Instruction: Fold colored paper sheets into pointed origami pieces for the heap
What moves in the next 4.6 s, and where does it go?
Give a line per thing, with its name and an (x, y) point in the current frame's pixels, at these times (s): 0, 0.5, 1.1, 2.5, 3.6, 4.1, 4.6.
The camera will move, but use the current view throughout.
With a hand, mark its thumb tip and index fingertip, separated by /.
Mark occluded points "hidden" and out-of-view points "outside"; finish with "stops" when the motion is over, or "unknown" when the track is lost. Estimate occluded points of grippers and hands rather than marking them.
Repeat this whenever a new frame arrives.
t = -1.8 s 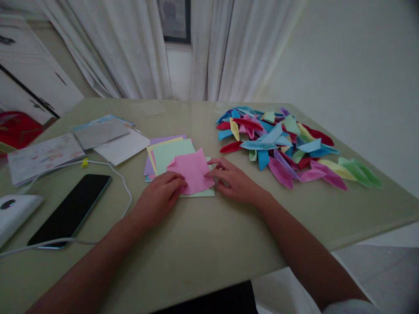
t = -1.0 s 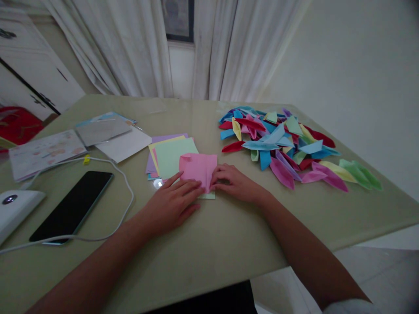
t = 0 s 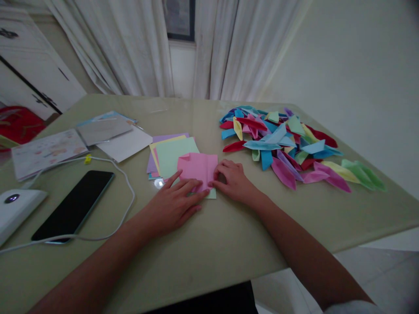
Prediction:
pink origami paper: (198, 173) (197, 172) (204, 198) (208, 214) (210, 215) (214, 202) (222, 202)
loose light green paper sheet: (210, 194) (210, 194) (192, 176) (199, 175) stops
left hand: (199, 206)/(210, 193) (199, 206)/(209, 192) (207, 225)/(218, 217) (202, 213)/(206, 194) (202, 212)/(206, 194) (187, 180)/(198, 172) (204, 210)/(211, 204)
right hand: (211, 180)/(216, 178) (215, 178)/(223, 172) (212, 175)/(213, 167) (213, 188)/(211, 188) (219, 184)/(218, 185) (216, 176)/(220, 177) (215, 175)/(216, 176)

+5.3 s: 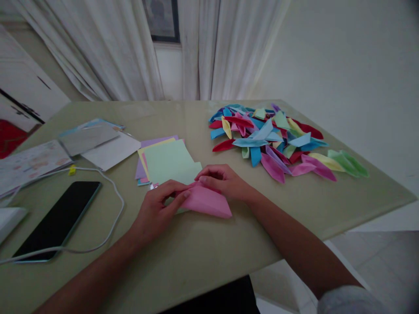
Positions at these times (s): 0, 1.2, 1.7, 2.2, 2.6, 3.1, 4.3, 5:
pink origami paper: (206, 200) (193, 179) (196, 181) (197, 181) (195, 176) (201, 174) (185, 166) (185, 168)
left hand: (189, 192)/(191, 191) (182, 182)/(178, 178) (187, 187)/(188, 189) (195, 201)/(193, 195) (190, 190)/(185, 178) (186, 188)/(188, 181) (192, 193)/(187, 183) (192, 194)/(191, 188)
right hand: (199, 179)/(198, 182) (206, 167)/(208, 165) (207, 165)/(208, 168) (198, 182)/(200, 182) (213, 156)/(215, 174) (208, 163)/(210, 148) (190, 185)/(194, 184) (189, 191)/(201, 170)

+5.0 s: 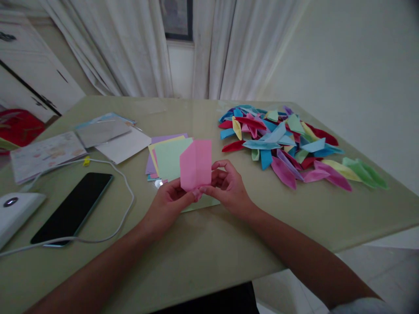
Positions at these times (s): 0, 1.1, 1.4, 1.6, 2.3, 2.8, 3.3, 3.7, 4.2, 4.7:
pink origami paper: (196, 167) (195, 194) (200, 207) (207, 211) (204, 208) (202, 212) (203, 214) (204, 212) (199, 215) (199, 213)
left hand: (202, 194)/(201, 187) (192, 181)/(193, 190) (197, 186)/(199, 189) (201, 189)/(202, 192) (194, 181)/(197, 183) (197, 185)/(198, 186) stops
right hand: (200, 190)/(211, 170) (201, 191)/(206, 193) (202, 186)/(206, 189) (203, 185)/(205, 184) (206, 194)/(195, 192) (203, 196)/(197, 193) (200, 193)/(204, 188) (200, 191)/(205, 189) (199, 191)/(204, 195) (202, 191)/(205, 198)

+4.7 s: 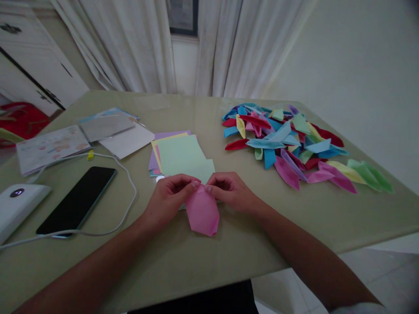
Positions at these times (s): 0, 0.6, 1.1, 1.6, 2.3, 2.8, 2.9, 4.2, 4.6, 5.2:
pink origami paper: (202, 210) (205, 174) (206, 172) (208, 173) (206, 167) (208, 165) (208, 166) (206, 174) (204, 172) (204, 179)
left hand: (201, 183)/(200, 186) (198, 180)/(194, 166) (199, 182)/(197, 164) (199, 183)/(194, 174) (201, 188)/(200, 183) (195, 186)/(204, 183) (194, 185)/(201, 183) (193, 179)/(189, 161) (196, 181)/(189, 169) (197, 181)/(190, 172)
right hand: (205, 189)/(208, 195) (219, 161)/(218, 168) (218, 162)/(218, 159) (222, 161)/(221, 153) (222, 162)/(222, 147) (222, 160)/(223, 149) (220, 164)/(220, 152) (214, 188)/(208, 176) (207, 186)/(205, 178) (204, 193)/(204, 183)

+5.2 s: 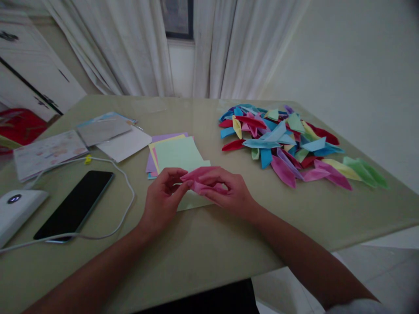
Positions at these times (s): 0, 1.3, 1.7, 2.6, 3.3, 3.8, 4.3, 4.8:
pink origami paper: (200, 180) (198, 177) (204, 176) (208, 197) (214, 214) (213, 216) (215, 215) (215, 223)
left hand: (193, 182)/(186, 173) (192, 187)/(189, 169) (197, 193)/(197, 180) (197, 193)/(201, 185) (202, 193)/(203, 194) (202, 191)/(203, 195) (203, 189)/(204, 197) (205, 193)/(205, 198)
right hand: (200, 193)/(200, 183) (204, 184)/(206, 172) (202, 189)/(198, 188) (208, 182)/(208, 176) (207, 184)/(207, 184) (204, 190)/(204, 188) stops

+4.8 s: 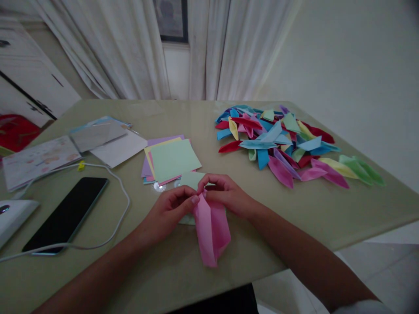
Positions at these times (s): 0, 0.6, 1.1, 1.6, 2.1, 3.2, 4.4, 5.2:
pink origami paper: (211, 228) (198, 221) (194, 225) (192, 221) (195, 218) (196, 171) (197, 208) (195, 205)
left hand: (201, 197)/(202, 202) (193, 193)/(191, 200) (195, 197)/(194, 196) (194, 195)/(189, 189) (196, 194)/(196, 197) (178, 173)/(177, 178) (190, 189)/(193, 186) (188, 187)/(186, 186)
right hand: (198, 195)/(199, 193) (199, 195)/(200, 189) (198, 194)/(200, 192) (199, 194)/(202, 184) (200, 188)/(199, 188) (206, 178)/(208, 171) (204, 190)/(200, 179) (210, 187)/(207, 183)

